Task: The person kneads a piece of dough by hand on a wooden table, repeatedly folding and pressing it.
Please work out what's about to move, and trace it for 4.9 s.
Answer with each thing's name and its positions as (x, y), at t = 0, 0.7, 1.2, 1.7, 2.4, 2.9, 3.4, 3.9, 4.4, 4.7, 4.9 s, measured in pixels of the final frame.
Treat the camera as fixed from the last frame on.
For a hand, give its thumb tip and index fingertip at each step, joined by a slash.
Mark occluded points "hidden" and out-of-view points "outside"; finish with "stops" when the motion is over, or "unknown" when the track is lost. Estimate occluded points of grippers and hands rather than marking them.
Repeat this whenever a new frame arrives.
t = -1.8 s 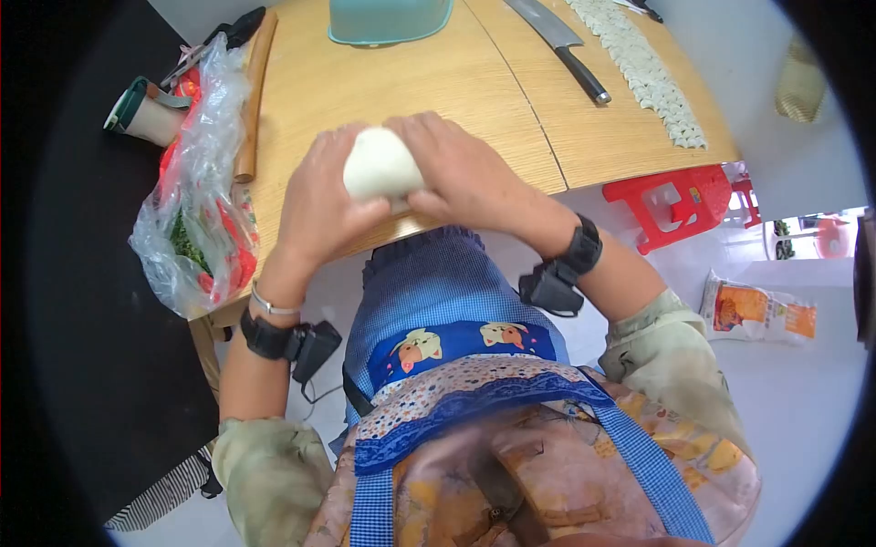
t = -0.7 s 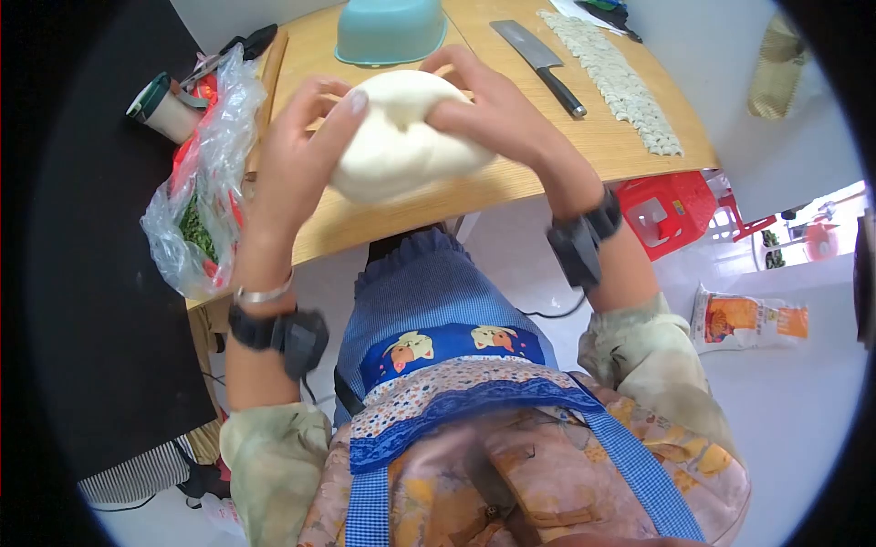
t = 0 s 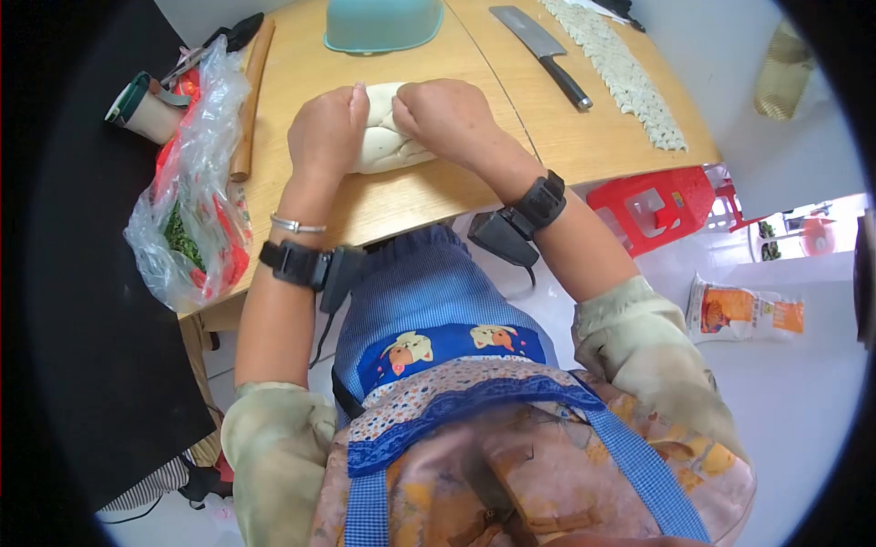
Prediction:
white lump of dough: (387, 130) (390, 141) (410, 164) (349, 117) (354, 198) (331, 120) (349, 158) (428, 112) (452, 164) (444, 161) (430, 124)
left hand: (365, 83)/(357, 109) (370, 125)/(365, 100) (392, 197)/(386, 171) (340, 77)/(333, 67) (353, 250)/(328, 225) (315, 78)/(293, 79) (332, 174)/(313, 139) (385, 140)/(382, 109) (439, 174)/(435, 122) (442, 196)/(443, 125) (431, 118)/(420, 81)
right hand: (394, 103)/(415, 115) (408, 127)/(424, 104) (422, 194)/(437, 154) (344, 88)/(364, 79) (386, 248)/(375, 234) (336, 93)/(339, 78) (383, 181)/(368, 130) (471, 139)/(458, 106) (458, 190)/(452, 120) (459, 193)/(451, 128) (441, 116)/(435, 78)

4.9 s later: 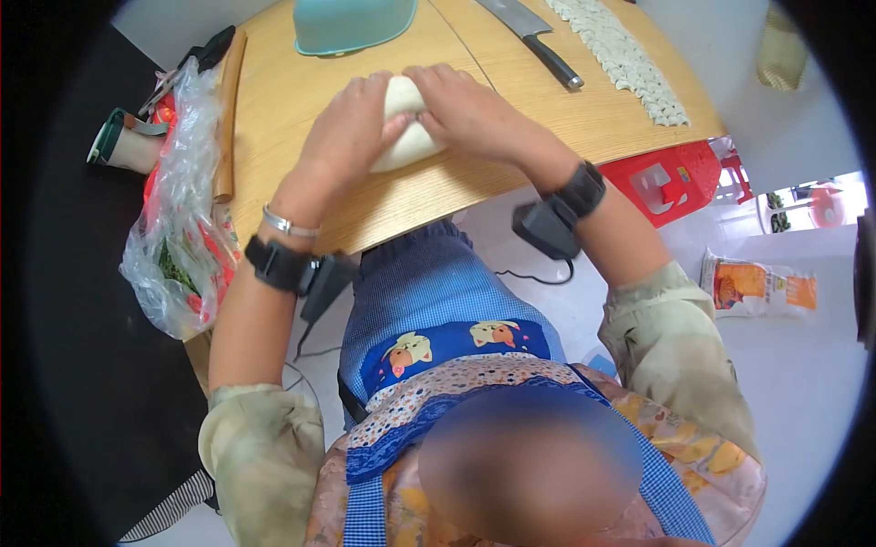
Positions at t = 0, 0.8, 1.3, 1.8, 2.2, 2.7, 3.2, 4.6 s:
white lump of dough: (404, 124) (392, 88) (393, 138) (399, 129) (387, 120) (362, 155) (353, 166) (360, 163)
left hand: (406, 117)/(391, 78) (361, 146)/(350, 91) (359, 157)/(356, 128) (384, 101)/(355, 127) (355, 113)/(319, 126) (367, 64)/(355, 57) (262, 64)/(306, 78) (361, 43)/(344, 62)
right hand: (418, 113)/(407, 73) (449, 117)/(422, 71) (447, 168)/(424, 128) (418, 107)/(435, 114) (416, 93)/(441, 74) (406, 191)/(413, 155) (296, 141)/(310, 117) (297, 127)/(304, 97)

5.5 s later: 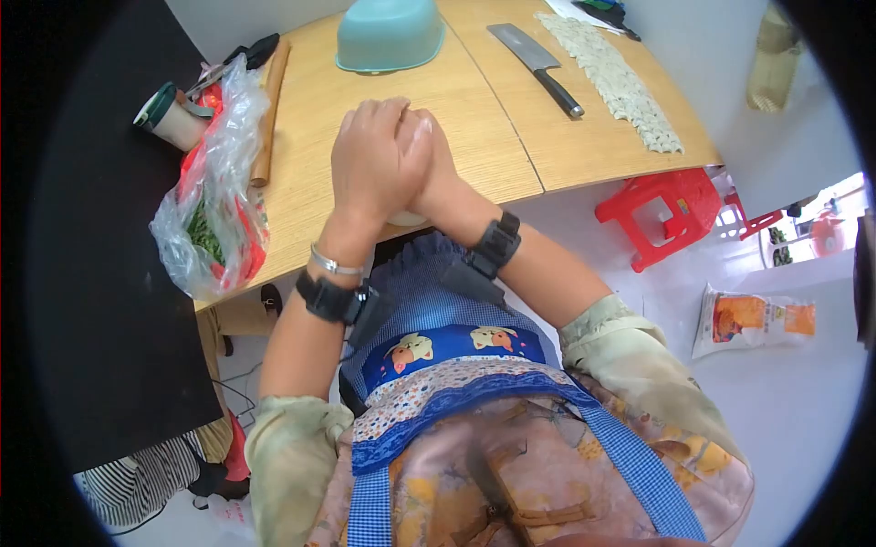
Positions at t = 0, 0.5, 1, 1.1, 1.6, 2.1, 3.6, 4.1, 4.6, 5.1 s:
white lump of dough: (404, 191) (420, 161) (382, 144) (385, 149) (376, 177) (393, 174) (403, 161) (393, 147) (400, 164) (403, 160)
left hand: (425, 126)/(407, 110) (411, 151)/(405, 113) (388, 65)/(383, 82) (389, 74)/(379, 91) (365, 138)/(347, 109) (363, 101)/(376, 103) (388, 110)/(382, 111) (373, 88)/(367, 109) (383, 160)/(373, 139) (389, 154)/(379, 121)
right hand: (361, 164)/(368, 140) (361, 165)/(359, 138) (353, 131)/(363, 113) (352, 134)/(361, 112) (368, 176)/(373, 150) (374, 120)/(381, 120) (394, 121)/(394, 107) (385, 97)/(399, 106) (404, 176)/(410, 136) (403, 181)/(410, 127)

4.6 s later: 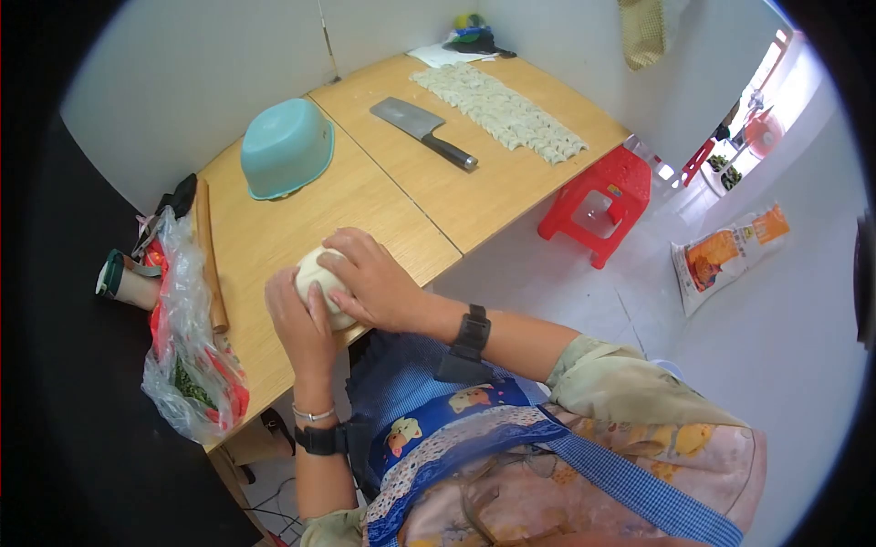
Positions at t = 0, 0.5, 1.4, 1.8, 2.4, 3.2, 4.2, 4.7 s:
white lump of dough: (326, 284) (328, 279) (320, 260) (319, 291) (309, 263) (310, 276) (299, 257) (315, 276)
left hand: (311, 285)/(297, 268) (314, 277)/(296, 251) (307, 268)/(307, 227) (306, 270)/(291, 242) (302, 236)/(303, 217) (317, 293)/(294, 264) (271, 202)/(271, 220) (296, 259)/(287, 258)
right hand: (332, 294)/(323, 258) (335, 296)/(321, 249) (339, 290)/(339, 253) (273, 263)/(268, 232) (279, 227)/(291, 219) (322, 289)/(317, 257) (283, 216)/(293, 219) (314, 269)/(315, 251)

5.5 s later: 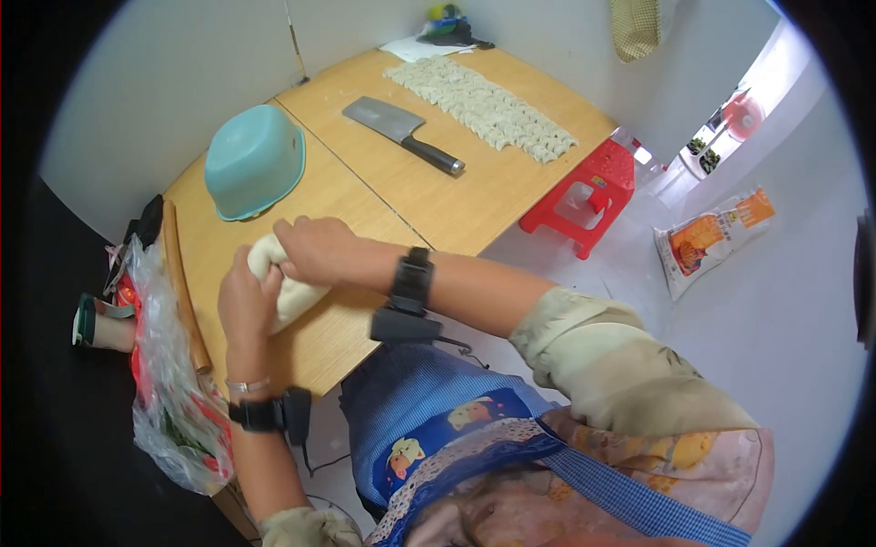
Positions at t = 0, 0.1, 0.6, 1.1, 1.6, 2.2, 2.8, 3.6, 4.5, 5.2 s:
white lump of dough: (286, 279) (284, 273) (304, 315) (299, 281) (313, 306) (293, 294) (288, 296) (288, 288) (272, 270) (306, 324)
left hand: (274, 266)/(258, 252) (267, 255)/(253, 245) (300, 343)/(269, 299) (289, 324)/(265, 281) (301, 303)/(289, 281) (279, 279)/(263, 265) (255, 280)/(263, 266) (293, 325)/(278, 300) (250, 254)/(239, 237) (322, 361)/(286, 337)
right hand: (284, 269)/(284, 237) (275, 258)/(281, 231) (325, 316)/(302, 270) (345, 284)/(303, 252) (327, 333)/(291, 283) (272, 273)/(276, 261) (269, 280)/(276, 269) (301, 310)/(291, 292) (256, 254)/(262, 226) (338, 347)/(307, 309)

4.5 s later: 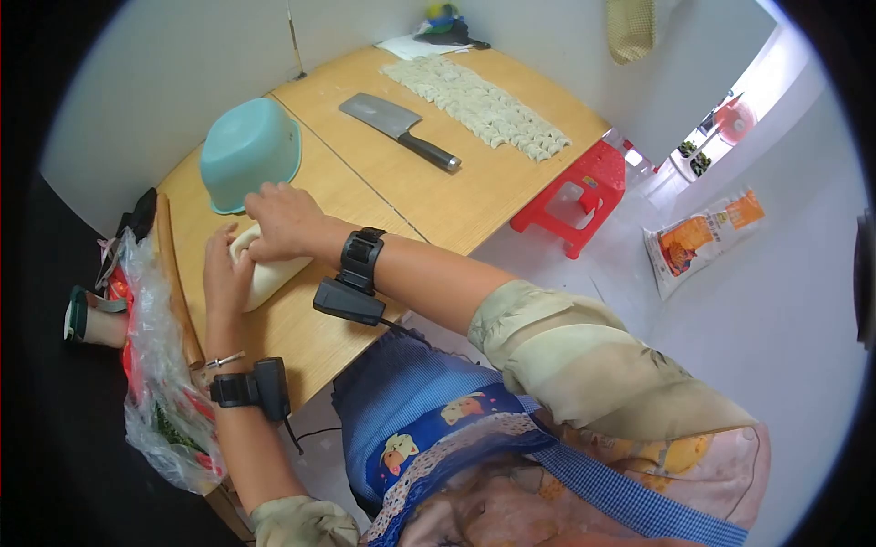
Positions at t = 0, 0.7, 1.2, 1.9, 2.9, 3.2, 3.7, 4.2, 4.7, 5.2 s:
white lump of dough: (267, 264) (302, 317) (280, 273) (272, 294) (310, 301) (300, 292) (261, 271) (280, 315) (284, 285) (287, 285)
left hand: (245, 247)/(234, 230) (318, 355)/(283, 330) (276, 282)/(256, 277) (271, 313)/(248, 297) (314, 346)/(285, 303) (292, 331)/(270, 285) (246, 259)/(229, 256) (260, 353)/(227, 318) (282, 328)/(261, 312) (297, 316)/(278, 329)
right hand: (252, 246)/(258, 219) (335, 341)/(304, 301) (294, 291)/(277, 252) (297, 303)/(283, 268) (348, 326)/(318, 277) (326, 314)/(305, 273) (264, 250)/(263, 221) (321, 320)/(306, 280) (316, 304)/(309, 274) (313, 309)/(303, 272)

